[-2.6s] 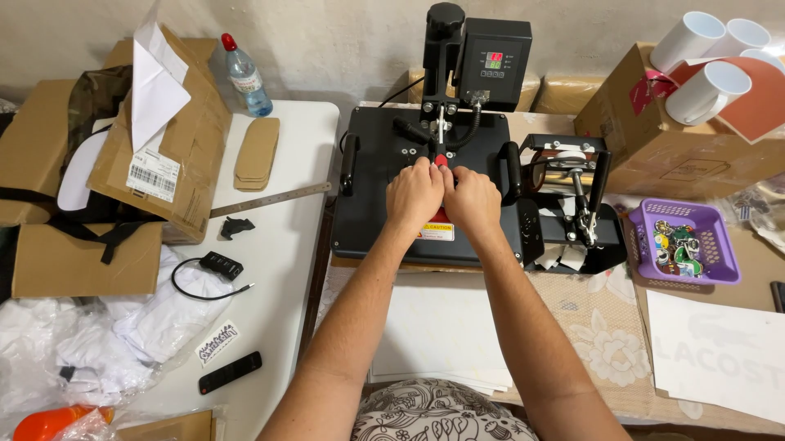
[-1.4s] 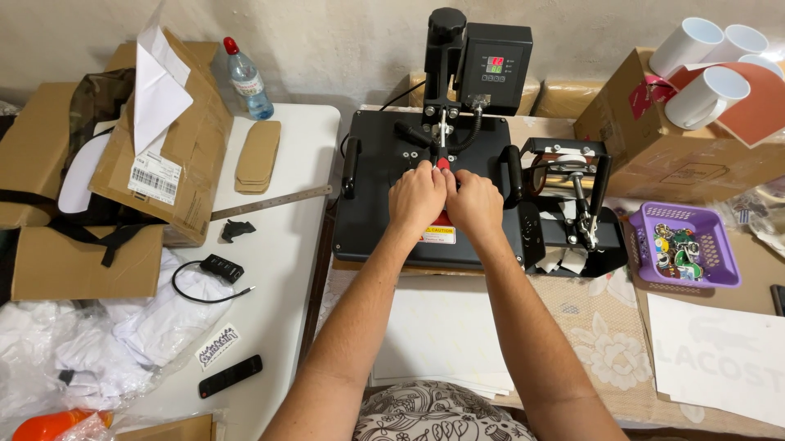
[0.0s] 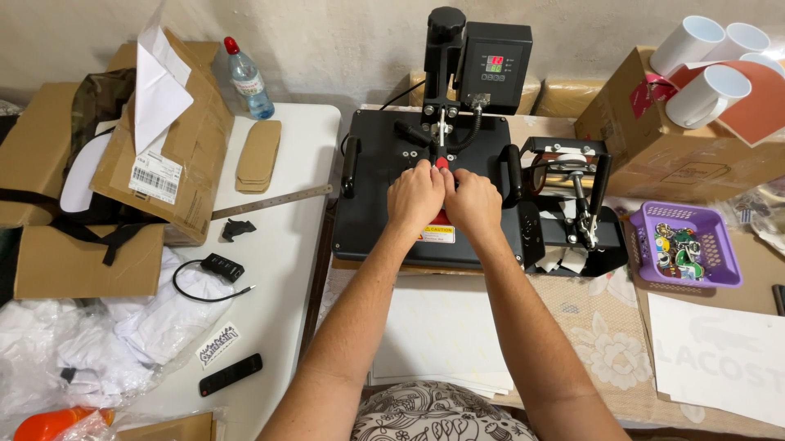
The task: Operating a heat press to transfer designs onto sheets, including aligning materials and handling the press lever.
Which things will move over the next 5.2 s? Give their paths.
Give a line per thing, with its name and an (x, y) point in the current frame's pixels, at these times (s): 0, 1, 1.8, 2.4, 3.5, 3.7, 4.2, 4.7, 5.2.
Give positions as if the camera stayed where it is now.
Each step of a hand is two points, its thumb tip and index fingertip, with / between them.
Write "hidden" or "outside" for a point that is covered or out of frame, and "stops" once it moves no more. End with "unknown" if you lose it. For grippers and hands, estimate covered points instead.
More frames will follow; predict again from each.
left hand: (435, 170)/(432, 181) (434, 170)/(431, 180) (435, 171)/(431, 181) (436, 171)/(431, 182) (435, 171)/(432, 180) (435, 171)/(429, 168) (436, 172)/(435, 156) (437, 171)/(441, 157) (437, 172)/(431, 169)
right hand: (443, 173)/(449, 187) (444, 173)/(450, 187) (443, 173)/(451, 186) (443, 174)/(451, 186) (443, 172)/(453, 179) (445, 170)/(457, 165) (446, 174)/(446, 161) stops

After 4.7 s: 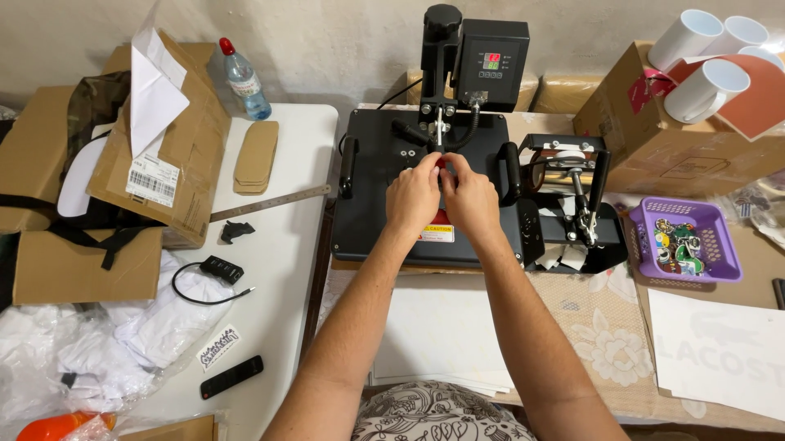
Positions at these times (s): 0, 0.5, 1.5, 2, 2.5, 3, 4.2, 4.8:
heat press lever with red grip: (440, 175) (440, 174) (440, 175) (439, 176) (443, 180) (442, 179) (443, 183) (432, 88)
left hand: (435, 171)/(440, 157) (436, 172)/(430, 169) (434, 172)/(435, 165) (427, 171)/(429, 171) (425, 166)/(426, 171) (361, 162)/(344, 147) (360, 156)/(348, 134) (358, 152)/(344, 130)
right hand: (446, 175)/(444, 162) (443, 173)/(442, 158) (445, 175)/(450, 167) (449, 171)/(452, 167) (434, 211)/(431, 189) (408, 226)/(420, 205) (409, 232)/(428, 210) (403, 98)/(437, 71)

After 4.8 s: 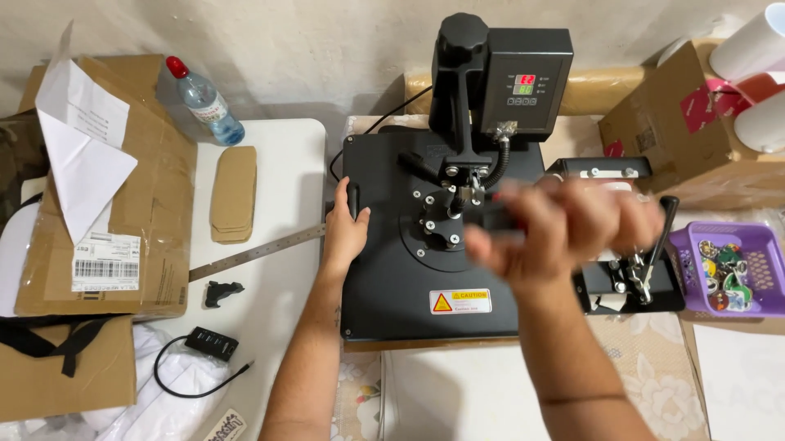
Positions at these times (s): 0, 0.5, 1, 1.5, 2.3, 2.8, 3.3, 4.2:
heat press lever with red grip: (503, 218) (490, 135) (482, 86) (482, 86) hidden hidden hidden hidden
black swing-away heat press platen: (444, 229) (446, 231) (450, 230) (447, 231) (365, 203) (333, 157) (334, 141) (334, 178)
brown Teflon sheet: hidden hidden hidden hidden (495, 268) (495, 268) (452, 244) (447, 236)
left hand: (363, 211)/(343, 182) (365, 208)/(343, 177) (364, 205)/(345, 173) (358, 215)/(341, 199) (454, 243)/(448, 238) (346, 209)/(351, 193) (325, 173)/(319, 186) (344, 239)/(337, 238)

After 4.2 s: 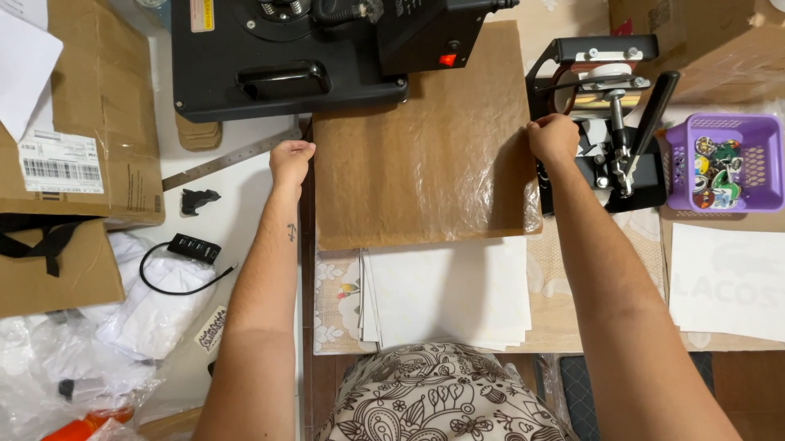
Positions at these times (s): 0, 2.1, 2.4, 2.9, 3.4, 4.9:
brown Teflon sheet: (426, 141) (720, 311) (600, 268) (605, 263) (619, 258) (619, 258)
white transfer sheet with faint round design: hidden (444, 147) (444, 147) (444, 147) (444, 147) (361, 153)
left hand: (315, 144)/(308, 144) (526, 366)/(525, 367) (538, 356)/(537, 363) (482, 336)/(483, 343) (409, 299)/(411, 303) (309, 190)/(308, 189)
right hand: (532, 125)/(536, 126) outside (667, 154)/(667, 157) (625, 176)/(645, 161) (684, 262)/(709, 256) (449, 145)/(438, 156)

